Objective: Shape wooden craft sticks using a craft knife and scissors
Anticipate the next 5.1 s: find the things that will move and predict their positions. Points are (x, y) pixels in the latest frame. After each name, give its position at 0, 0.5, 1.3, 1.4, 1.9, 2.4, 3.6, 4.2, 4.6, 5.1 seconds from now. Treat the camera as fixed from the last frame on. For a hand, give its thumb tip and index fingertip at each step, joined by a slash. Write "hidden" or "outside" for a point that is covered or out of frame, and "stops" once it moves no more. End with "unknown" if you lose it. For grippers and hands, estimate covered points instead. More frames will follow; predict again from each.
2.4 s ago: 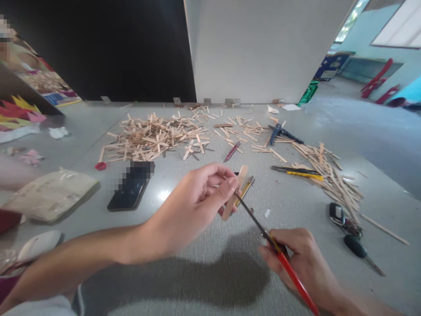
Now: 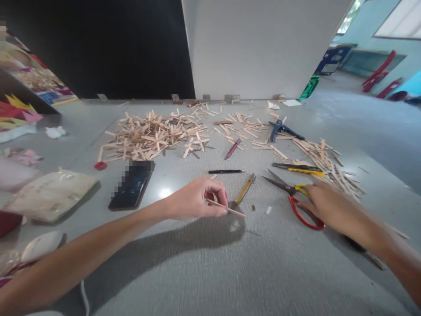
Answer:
slim yellow craft knife: (244, 190) (241, 186) (235, 192) (238, 190) (241, 193) (240, 194) (239, 201) (239, 198) (233, 203) (234, 200)
wooden craft stick: (225, 207) (225, 194) (210, 183) (211, 183) (218, 186) (218, 181) stops
left hand: (227, 214)/(221, 213) (231, 194)/(218, 194) (216, 181)/(208, 183) (217, 180)/(209, 179) (218, 190)/(219, 179) (216, 187)/(215, 195) (216, 190)/(213, 199) (216, 190)/(215, 198) stops
right hand: (292, 196)/(300, 202) (257, 187)/(248, 190) (249, 204)/(236, 193) (250, 202)/(236, 189) (247, 200)/(236, 190) (245, 201)/(233, 192) (239, 205)/(227, 195) (239, 203)/(227, 195) (239, 211)/(227, 198) (235, 209)/(225, 194)

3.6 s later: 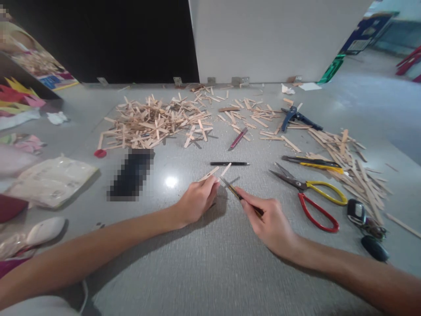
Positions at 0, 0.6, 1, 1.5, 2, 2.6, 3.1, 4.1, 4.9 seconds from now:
left hand: (218, 183)/(214, 193) (218, 183)/(217, 192) (219, 184)/(217, 192) (218, 182)/(217, 190) (221, 180)/(217, 192) (219, 180)/(217, 187) (224, 184)/(221, 180) (220, 184)/(215, 198) (220, 183)/(218, 195)

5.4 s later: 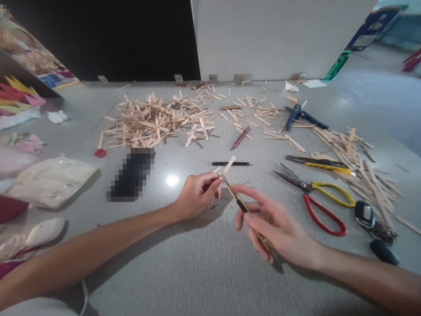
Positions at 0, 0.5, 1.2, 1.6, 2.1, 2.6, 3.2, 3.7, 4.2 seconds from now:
slim yellow craft knife: (245, 209) (261, 203) (267, 183) (258, 183) (256, 188) (256, 190) (254, 190) (255, 181) (265, 200)
wooden craft stick: (224, 171) (226, 177) (226, 177) (241, 207) (240, 210) (241, 211) (239, 212) (237, 194) (222, 185)
left hand: (223, 179)/(219, 194) (223, 182)/(221, 193) (231, 186)/(226, 184) (239, 208)/(238, 217) (236, 211)/(234, 218) (236, 212)/(236, 217) (236, 216)/(233, 220) (233, 193)/(229, 198) (227, 173)/(216, 184)
right hand: (239, 216)/(225, 191) (257, 199)/(251, 204) (262, 186)/(257, 175) (248, 193)/(260, 210) (246, 196)/(264, 213) (244, 196)/(265, 212) (240, 198)/(260, 214) (248, 183)/(255, 198) (312, 204)/(313, 205)

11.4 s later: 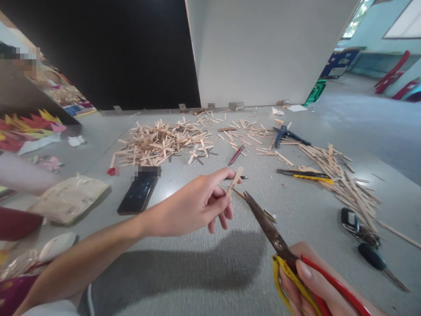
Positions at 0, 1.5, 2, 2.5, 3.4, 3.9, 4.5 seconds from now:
scissors with red and yellow handles: (284, 253) (282, 258) (280, 258) (277, 261) (283, 260) (280, 253) (279, 254)
wooden craft stick: (232, 186) (239, 193) (241, 195) (242, 200) (238, 200) (237, 194) (238, 196)
left hand: (233, 200)/(241, 185) (238, 210)/(243, 195) (240, 212)/(245, 198) (244, 215)/(247, 198) (231, 214)/(244, 197) (235, 205)/(243, 197) (245, 208)/(240, 200)
right hand: (291, 254)/(287, 290) (281, 262)/(285, 293) (279, 261)/(282, 289) (276, 262)/(277, 289) (270, 263)/(304, 313) (279, 251)/(293, 298) (278, 254)/(287, 291)

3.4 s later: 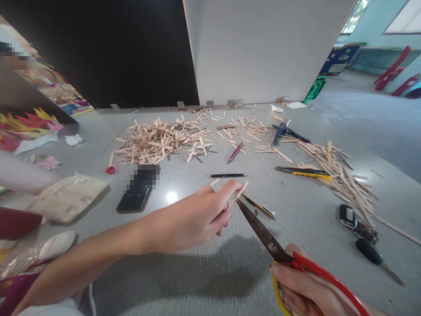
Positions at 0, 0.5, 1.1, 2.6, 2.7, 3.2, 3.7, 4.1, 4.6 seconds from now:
scissors with red and yellow handles: (281, 255) (278, 249) (278, 250) (277, 261) (278, 260) (281, 252) (281, 243) (281, 233) (278, 235)
wooden craft stick: (236, 197) (235, 192) (236, 193) (239, 201) (240, 201) (238, 195) (236, 191) (232, 181) (240, 191)
left hand: (230, 211)/(242, 194) (234, 202)/(242, 195) (243, 205)/(239, 198) (244, 218)/(244, 207) (244, 217)/(243, 208) (227, 216)/(237, 201) (234, 202)/(232, 209) (227, 185)/(224, 201) (235, 192)/(209, 208)
right hand: (268, 258)/(302, 306) (277, 246)/(291, 292) (276, 250)/(285, 285) (270, 261)/(290, 291) (272, 261)/(293, 288) (268, 255)/(294, 301) (286, 236)/(308, 293) (283, 226)/(288, 276) (277, 231)/(286, 279)

